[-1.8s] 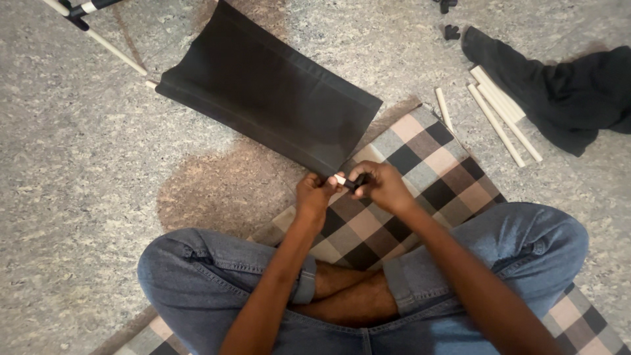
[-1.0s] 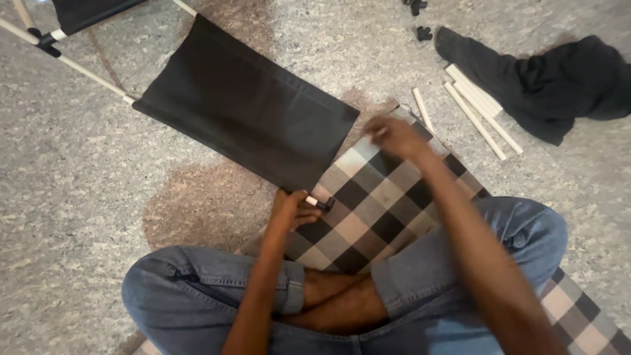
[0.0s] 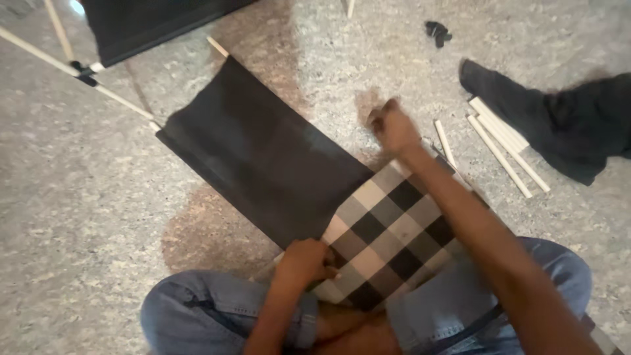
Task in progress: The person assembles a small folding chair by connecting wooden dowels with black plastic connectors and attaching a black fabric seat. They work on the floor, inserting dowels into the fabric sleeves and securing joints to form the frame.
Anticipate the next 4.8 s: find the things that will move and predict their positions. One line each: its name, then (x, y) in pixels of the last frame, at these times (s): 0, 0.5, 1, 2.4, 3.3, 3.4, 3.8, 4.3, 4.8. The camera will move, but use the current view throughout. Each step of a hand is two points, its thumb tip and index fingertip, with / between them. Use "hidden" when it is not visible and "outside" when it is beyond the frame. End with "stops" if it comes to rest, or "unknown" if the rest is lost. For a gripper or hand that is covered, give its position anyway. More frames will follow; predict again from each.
black fabric panel with side rods: (264, 153) (256, 163) (285, 161) (282, 168) (281, 150) (275, 147) (280, 142) (282, 145) (286, 156)
black plastic corner connector: hidden hidden (295, 282) (292, 291) (291, 270) stops
black plastic corner connector: (376, 117) hidden hidden hidden (393, 210) (395, 192) (381, 102) (381, 102) (394, 130)
left hand: (337, 278)/(330, 266) (337, 278)/(333, 268) (298, 120)/(292, 114) (363, 246)/(364, 251) (373, 197)/(378, 190) (373, 194)/(377, 188) (379, 195)/(381, 185) (383, 197)/(382, 196) (382, 212)/(379, 207)
right hand: (375, 128)/(371, 123) (340, 167)/(350, 163) (352, 204)/(364, 197) (382, 182)/(382, 175) (398, 211)/(390, 196) (401, 210)/(394, 185) (399, 184)/(398, 175) (394, 92)/(397, 62) (388, 46)/(385, 26)

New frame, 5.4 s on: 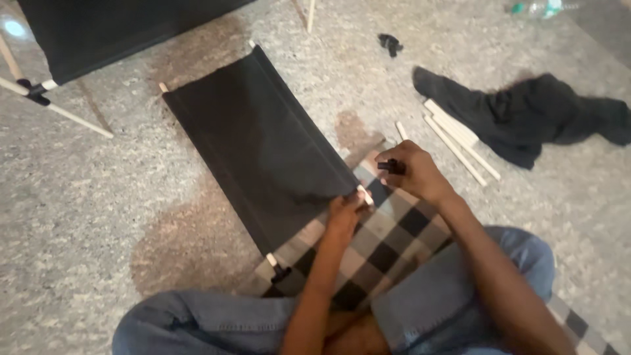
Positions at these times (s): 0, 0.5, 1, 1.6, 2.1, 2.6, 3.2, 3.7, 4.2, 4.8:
black plastic corner connector: (391, 167) (379, 211) (372, 214) (372, 214) (374, 216) (375, 217) (373, 216) (372, 214) (367, 216) (373, 212)
right hand: (386, 181)/(382, 160) (372, 221)/(376, 207) (373, 221)/(371, 216) (378, 220)/(369, 215) (378, 214)/(371, 215) (380, 215)/(372, 216) (381, 216)/(373, 216) (377, 212)/(371, 213) (373, 214)/(370, 217) (376, 203)/(372, 209)

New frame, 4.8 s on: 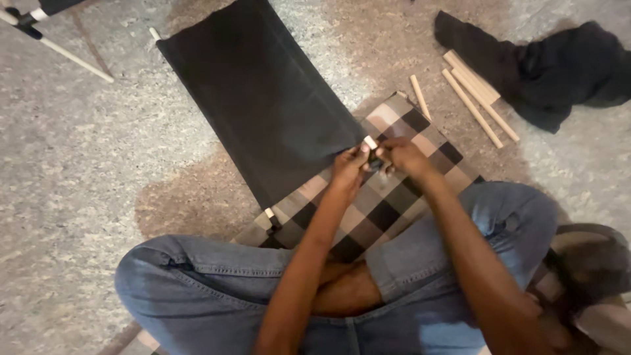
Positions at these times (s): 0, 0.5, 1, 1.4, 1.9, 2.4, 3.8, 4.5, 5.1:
black fabric panel with side rods: (260, 99) (268, 96) (267, 92) (266, 90) (266, 84) (266, 75) (265, 77) stops
black plastic corner connector: (274, 226) (275, 224) (289, 206) (303, 197) (301, 194) (307, 185) (297, 188) (284, 180) (288, 185)
black plastic corner connector: (376, 160) (379, 163) (387, 152) stops
long pale dowel: (472, 108) (472, 108) (472, 108) (472, 108) (472, 108) (472, 108) (464, 102) (353, 138) (353, 140)
left hand: (368, 143)/(375, 141) (243, 180)/(238, 178) (273, 182)/(274, 185) (282, 174)/(288, 176) (291, 178)/(296, 179) (300, 178)/(300, 173) (291, 185)/(292, 178) stops
right hand: (378, 149)/(374, 156) (385, 153)/(385, 153) (296, 222)/(291, 196) (311, 189)/(300, 189) (303, 184)/(299, 186) (431, 102)/(443, 106) (463, 107)/(473, 97) (341, 143)/(343, 141) (338, 145)/(341, 140)

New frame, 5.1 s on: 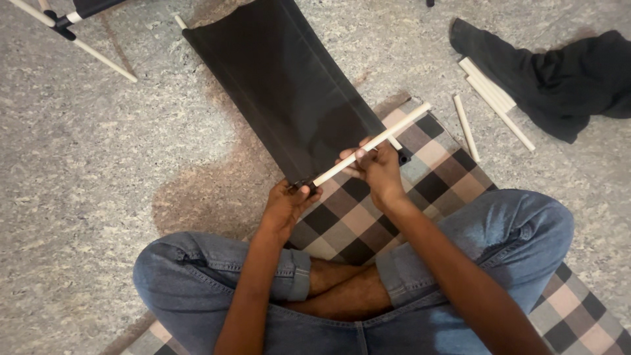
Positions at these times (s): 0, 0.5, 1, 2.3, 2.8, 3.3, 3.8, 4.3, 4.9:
black plastic corner connector: (307, 187) (303, 189) (310, 189) (281, 202) (283, 199) (282, 200) (278, 200) (273, 201) (266, 194)
black plastic corner connector: (404, 156) (404, 156) (404, 156) (390, 161) (398, 142) (399, 145) (396, 143) (393, 142) (392, 152)
long pale dowel: (372, 145) (370, 146) (370, 148) (339, 173) (342, 171) (342, 174) (338, 173) (334, 174) (328, 176)
left hand: (308, 186)/(309, 179) (306, 187)/(306, 179) (310, 191)/(311, 182) (347, 177)/(351, 157) (350, 173)/(360, 157) (346, 183)/(359, 159) (343, 175)/(355, 156) (343, 169)/(351, 156) (336, 182)/(347, 165)
right hand: (357, 150)/(360, 145) (354, 151)/(356, 147) (353, 151)/(357, 149) (390, 154)/(391, 153) (395, 135)/(394, 137) (395, 137)/(396, 137) (396, 142)/(394, 136) (392, 144)/(391, 138) (389, 144)/(384, 142)

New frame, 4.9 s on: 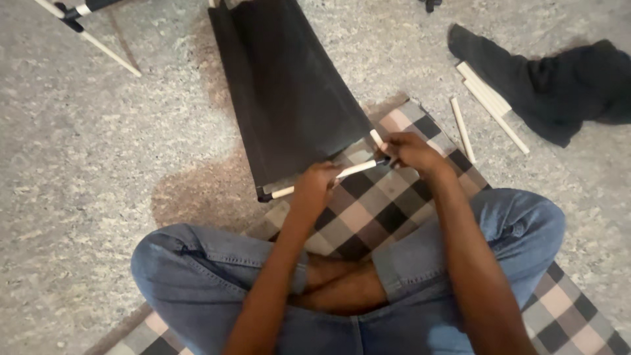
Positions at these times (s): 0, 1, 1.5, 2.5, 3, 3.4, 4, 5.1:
black fabric panel with side rods: (284, 87) (278, 94) (271, 103) (349, 133) (331, 101) (324, 108) (306, 109) (284, 125)
black plastic corner connector: (263, 195) (246, 203) (244, 215) (235, 179) (239, 26) (240, 24) (219, 19) (227, 15)
black plastic corner connector: (386, 157) (357, 178) (355, 185) (250, 145) (195, 123) (187, 114) (172, 111) (153, 93)
long pale dowel: (324, 178) (299, 194) (299, 204) (263, 212) (215, 74) (213, 67) (197, 64) (189, 53)
left hand: (331, 185)/(343, 168) (361, 153)/(350, 167) (357, 162)/(349, 173) (325, 243)/(323, 233) (239, 141)/(212, 136) (300, 177)/(293, 171) (294, 152)/(293, 149) (245, 157)/(246, 147)
right hand: (384, 149)/(379, 147) (357, 184)/(358, 181) (356, 190)/(357, 181) (420, 95)/(399, 97) (418, 137)/(400, 139) (351, 186)/(347, 189) (393, 188)/(396, 191) (391, 154)/(399, 143)

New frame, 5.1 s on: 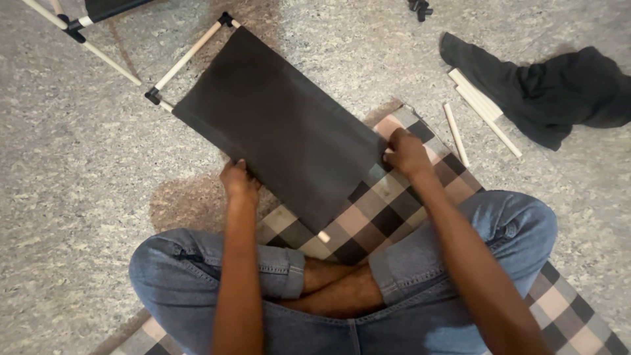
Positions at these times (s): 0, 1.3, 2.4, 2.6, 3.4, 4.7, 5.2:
black fabric panel with side rods: (282, 126) (300, 130) (290, 120) (309, 123) (301, 123) stops
black plastic corner connector: (226, 19) (230, 35) (207, 33) (226, 34) (215, 41) stops
black plastic corner connector: (153, 96) (170, 117) (180, 125) (194, 123) (189, 127) (196, 127) (201, 129)
long pale dowel: (188, 56) (201, 74) (203, 79) (217, 79) (212, 83) (216, 80) (218, 82)
left hand: (243, 159)/(244, 149) (287, 170)/(283, 166) (168, 126)/(154, 115) (185, 130)/(181, 112) (167, 125)/(165, 116) (175, 126)/(174, 121) (181, 129)/(181, 124)
right hand: (388, 155)/(395, 144) (408, 134)/(421, 122) (245, 167)/(237, 156) (206, 140)/(200, 130) (197, 140)/(194, 133) (196, 140)/(199, 136) (194, 142)/(199, 138)

